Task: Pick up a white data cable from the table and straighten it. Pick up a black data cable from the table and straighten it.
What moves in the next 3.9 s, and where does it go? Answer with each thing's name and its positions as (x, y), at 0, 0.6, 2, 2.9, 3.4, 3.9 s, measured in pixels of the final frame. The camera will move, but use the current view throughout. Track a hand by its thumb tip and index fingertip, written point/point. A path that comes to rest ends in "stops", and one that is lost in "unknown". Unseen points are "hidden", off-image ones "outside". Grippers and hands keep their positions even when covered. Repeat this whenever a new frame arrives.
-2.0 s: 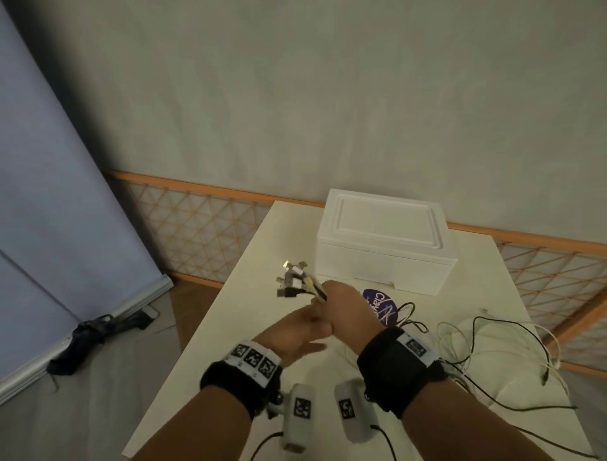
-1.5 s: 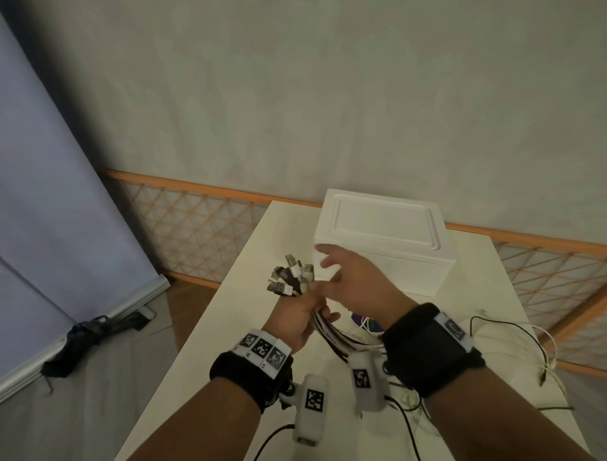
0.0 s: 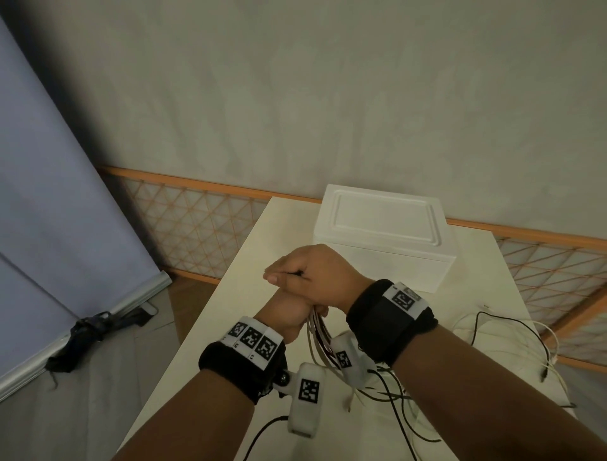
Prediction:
bundle of black and white data cables: (321, 335) (318, 326) (319, 286) (347, 303) (309, 284) (304, 279)
left hand: (316, 288)/(318, 284) (339, 280)/(342, 289) (321, 245)/(334, 276) (276, 228)/(269, 262) (293, 230)/(286, 257) (275, 225)/(270, 249)
right hand: (270, 276)/(265, 276) (305, 225)/(289, 215) (310, 290)/(309, 276) (411, 334)/(418, 323) (305, 288)/(314, 290) (306, 287)/(328, 302)

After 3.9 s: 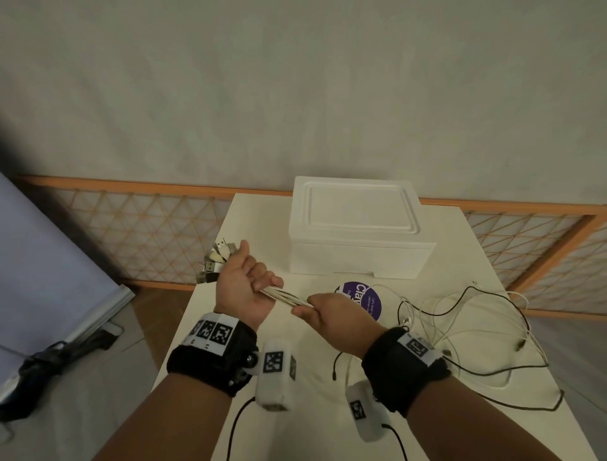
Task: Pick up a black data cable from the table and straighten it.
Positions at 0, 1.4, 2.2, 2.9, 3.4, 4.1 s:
bundle of black and white data cables: (287, 298) (311, 340) (306, 330) (327, 333) (338, 328) (328, 320)
left hand: (245, 241)/(244, 271) (314, 345)/(316, 318) (289, 340)/(278, 341) (320, 335)/(305, 329) (276, 321)/(269, 326) (244, 299)/(239, 310)
right hand: (291, 307)/(316, 319) (310, 350)/(308, 349) (321, 337)/(336, 345) (338, 345)/(346, 346) (403, 342)/(405, 339) (424, 378)/(428, 315)

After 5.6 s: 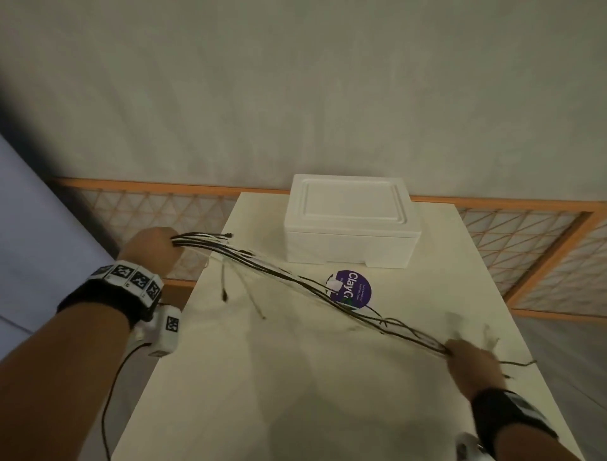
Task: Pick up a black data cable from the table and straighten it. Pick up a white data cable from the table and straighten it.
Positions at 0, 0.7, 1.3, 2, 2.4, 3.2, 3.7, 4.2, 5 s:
bundle of black and white data cables: (299, 281) (295, 265) (266, 262) (283, 281) (272, 284) (299, 315) (262, 282) (292, 327) (277, 319)
left hand: (176, 240)/(174, 249) (226, 231)/(222, 245) (198, 230)/(197, 246) (283, 305)/(283, 268) (260, 268)/(288, 302) (242, 241)/(238, 265) (252, 239)/(256, 246) (253, 267)/(238, 281) (285, 289)/(291, 290)
right hand: (453, 355)/(447, 359) (353, 320)/(364, 344) (458, 331)/(463, 328) (284, 285)/(291, 275) (283, 283)/(292, 284) (318, 355)/(319, 289) (261, 289)/(273, 293) (318, 366)/(313, 320) (221, 270)/(227, 282)

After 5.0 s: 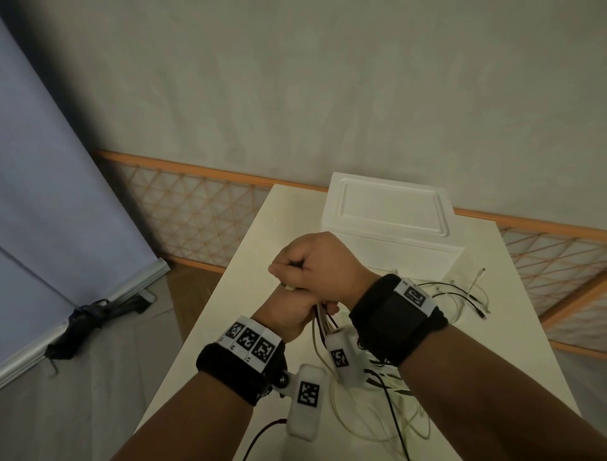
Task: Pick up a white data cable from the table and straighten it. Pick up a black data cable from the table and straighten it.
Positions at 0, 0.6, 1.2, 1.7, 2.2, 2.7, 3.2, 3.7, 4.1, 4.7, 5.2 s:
bundle of black and white data cables: (322, 321) (297, 282) (341, 313) (355, 317) (350, 325) (338, 334) (340, 322) (344, 311) (343, 291) (350, 285) (338, 285)
left hand: (331, 292)/(336, 293) (298, 238)/(299, 259) (269, 249)/(272, 257) (260, 238)/(266, 248) (319, 246)/(335, 257) (322, 257)/(339, 260) (274, 242)/(272, 268) (272, 221)/(271, 246) (283, 214)/(286, 243) (253, 209)/(257, 236) (247, 196)/(251, 225)
right hand: (272, 264)/(276, 277) (283, 293)/(295, 304) (408, 343)/(419, 347) unknown

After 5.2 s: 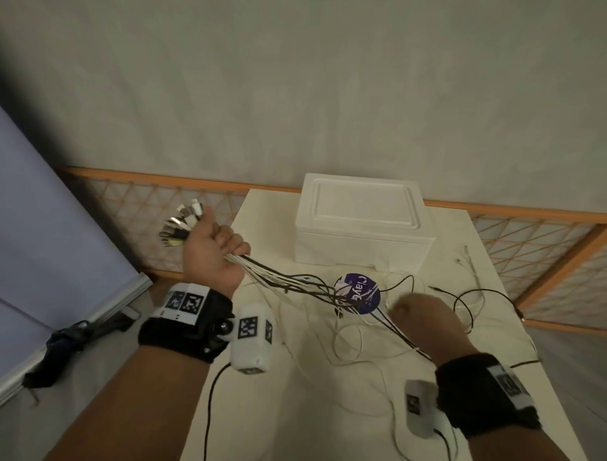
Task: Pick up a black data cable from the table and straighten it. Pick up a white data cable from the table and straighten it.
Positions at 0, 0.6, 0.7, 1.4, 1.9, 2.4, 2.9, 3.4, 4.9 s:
bundle of black and white data cables: (308, 286) (289, 307) (295, 307) (290, 317) (312, 309) (309, 297) (291, 287) (287, 281) (297, 292)
left hand: (208, 205)/(212, 233) (234, 230)/(235, 254) (201, 222)/(204, 252) (234, 221)/(237, 248) (240, 220)/(243, 243) (185, 202)/(189, 230) (197, 185)/(201, 219) (133, 161)/(143, 195) (315, 322)/(318, 265)
right hand: (388, 314)/(396, 317) (309, 333)/(311, 325) (347, 349)/(355, 342) (310, 322)/(310, 336) (361, 324)/(369, 326) (430, 337)/(414, 323) (322, 302)/(323, 310) (409, 354)/(386, 333) (298, 299)/(313, 300)

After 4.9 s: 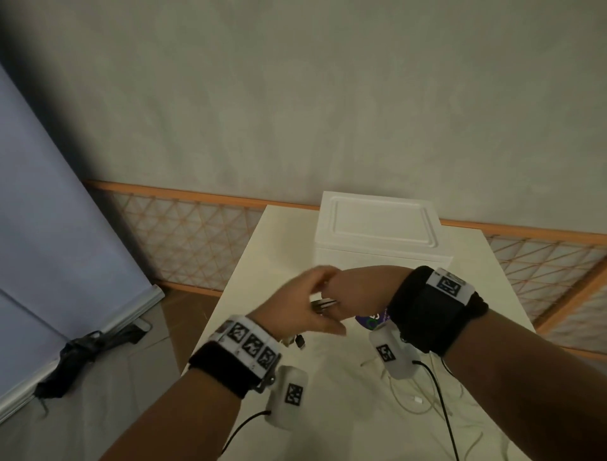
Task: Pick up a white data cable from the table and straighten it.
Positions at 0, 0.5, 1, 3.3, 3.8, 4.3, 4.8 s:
bundle of black and white data cables: (324, 305) (350, 292) (351, 288) (324, 312) (314, 307) (310, 306) (312, 316)
left hand: (343, 335)/(345, 279) (360, 318)/(348, 316) (381, 325)/(370, 348) (346, 312)/(370, 293) (334, 290)/(345, 283) (327, 291)/(343, 288) (335, 313)/(324, 312)
right hand: (326, 312)/(338, 314) (364, 303)/(355, 288) (362, 282)/(358, 267) unknown

